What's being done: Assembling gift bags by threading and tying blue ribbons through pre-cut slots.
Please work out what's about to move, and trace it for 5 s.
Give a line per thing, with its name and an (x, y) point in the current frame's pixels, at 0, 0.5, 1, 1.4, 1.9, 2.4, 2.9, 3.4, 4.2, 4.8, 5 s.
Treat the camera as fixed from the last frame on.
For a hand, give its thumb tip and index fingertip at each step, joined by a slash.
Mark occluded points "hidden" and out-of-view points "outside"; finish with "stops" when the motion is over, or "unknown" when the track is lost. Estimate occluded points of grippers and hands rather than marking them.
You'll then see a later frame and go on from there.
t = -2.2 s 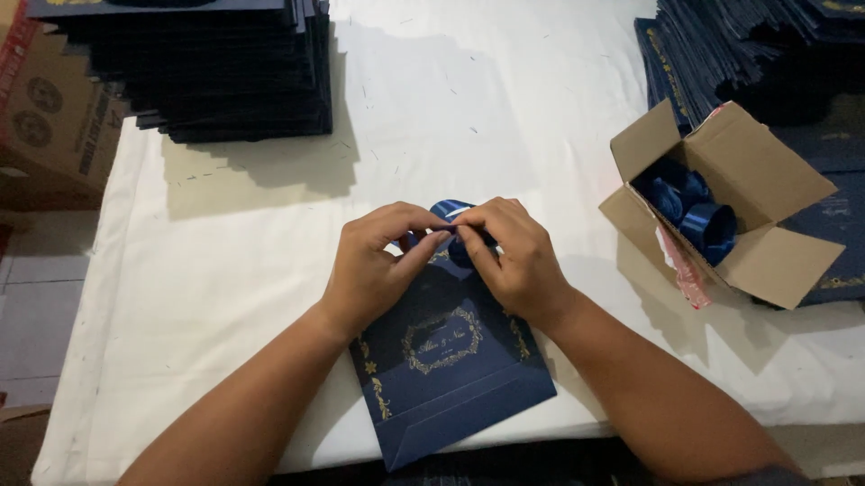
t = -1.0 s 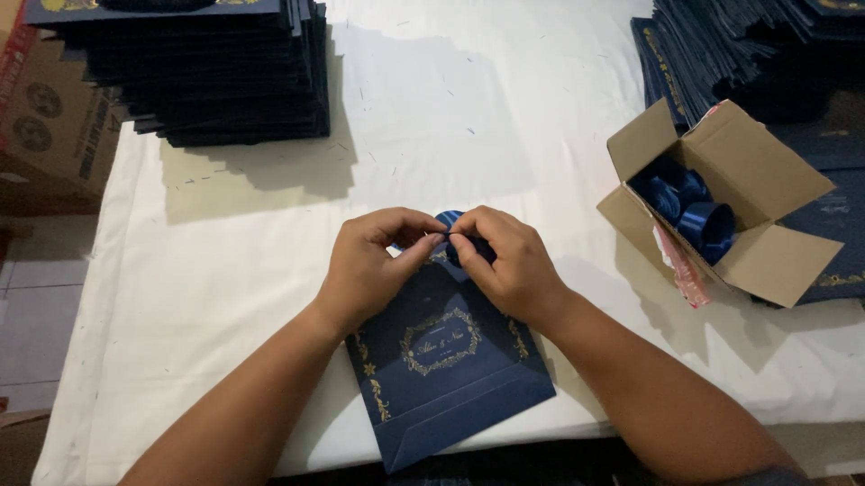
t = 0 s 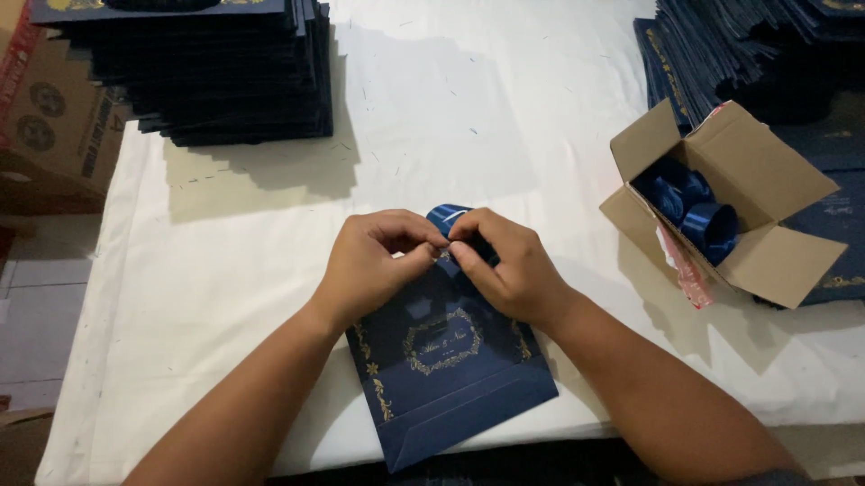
navy gift bag with gold print: (443, 346) (443, 346) (443, 346) (442, 346) (453, 337) (504, 295) (506, 296) (507, 298) (489, 333) (485, 337) (487, 341)
blue satin ribbon: (447, 220) (452, 227) (449, 223) (449, 229) (456, 222) (479, 203) (474, 207) (470, 209) (446, 271) (453, 235) (454, 234)
left hand: (431, 249)/(444, 238) (438, 244)/(444, 224) (432, 244)/(439, 251) (398, 249)/(390, 255) (394, 266)/(389, 261) (421, 241)/(442, 246) (433, 266)/(452, 259) (433, 270)/(441, 261) (398, 242)/(400, 203) (381, 204)/(354, 221) (408, 251)/(373, 266)
right hand: (456, 236)/(446, 237) (455, 232)/(452, 240) (447, 247)/(444, 246) (453, 245)/(456, 244) (459, 238)/(460, 238) (454, 259)/(459, 264) (457, 266)/(462, 272) (450, 269)/(458, 274) (426, 309)/(438, 252) (519, 182)/(511, 181) (492, 217)/(491, 216)

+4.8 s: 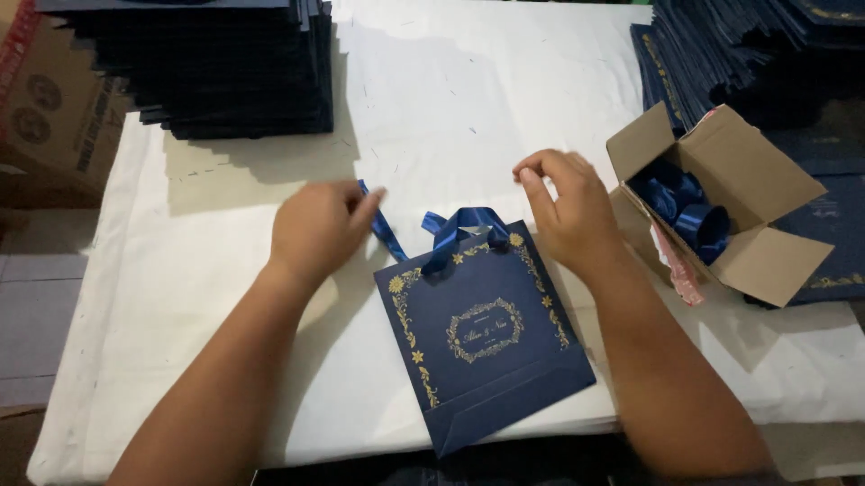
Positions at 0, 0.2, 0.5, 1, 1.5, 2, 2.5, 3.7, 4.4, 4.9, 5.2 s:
navy gift bag with gold print: (484, 332) (485, 337) (476, 351) (459, 353) (452, 347) stops
blue satin ribbon: (453, 232) (454, 231) (445, 251) (449, 287) (444, 272) (436, 269) (436, 265) (445, 215) stops
left hand: (383, 200)/(356, 216) (409, 246)/(373, 261) (413, 242)/(395, 255) (410, 212)/(399, 214) (414, 225)/(384, 245) (402, 215)/(390, 224) (409, 188)/(390, 178) (412, 145)/(420, 146) (429, 157)/(441, 157) (414, 145)/(426, 139) (433, 172)/(440, 152)
right hand: (519, 180)/(511, 180) (492, 215)/(491, 214) (468, 247)/(475, 241) (477, 186)/(481, 193) (467, 228)/(492, 236) (466, 205)/(476, 208) (459, 179)/(477, 190) (434, 161)/(440, 162) (435, 163)/(446, 158) (435, 166)/(434, 172) (432, 174)/(434, 182)

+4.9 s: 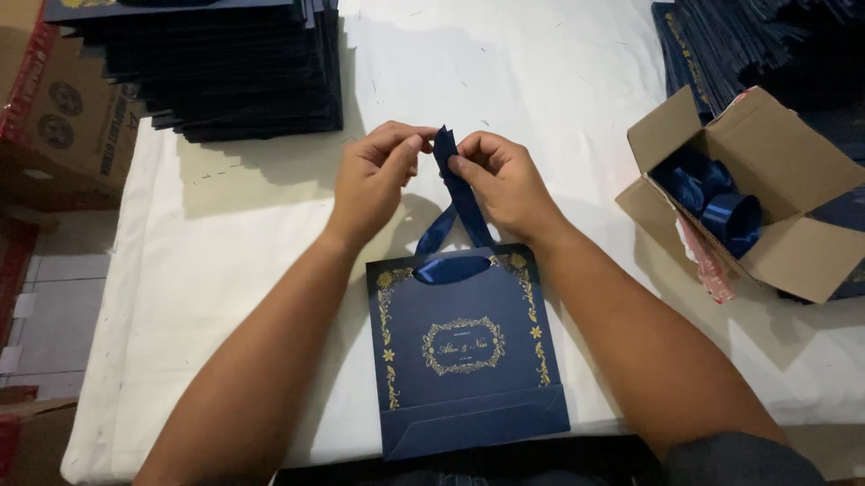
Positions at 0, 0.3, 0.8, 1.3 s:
left hand: (424, 141)/(437, 134) (444, 168)/(451, 148) (446, 176)/(454, 155) (441, 153)/(450, 147)
right hand: (447, 162)/(446, 168) (444, 171)/(445, 179) (445, 180)/(447, 187) (438, 192)/(432, 191)

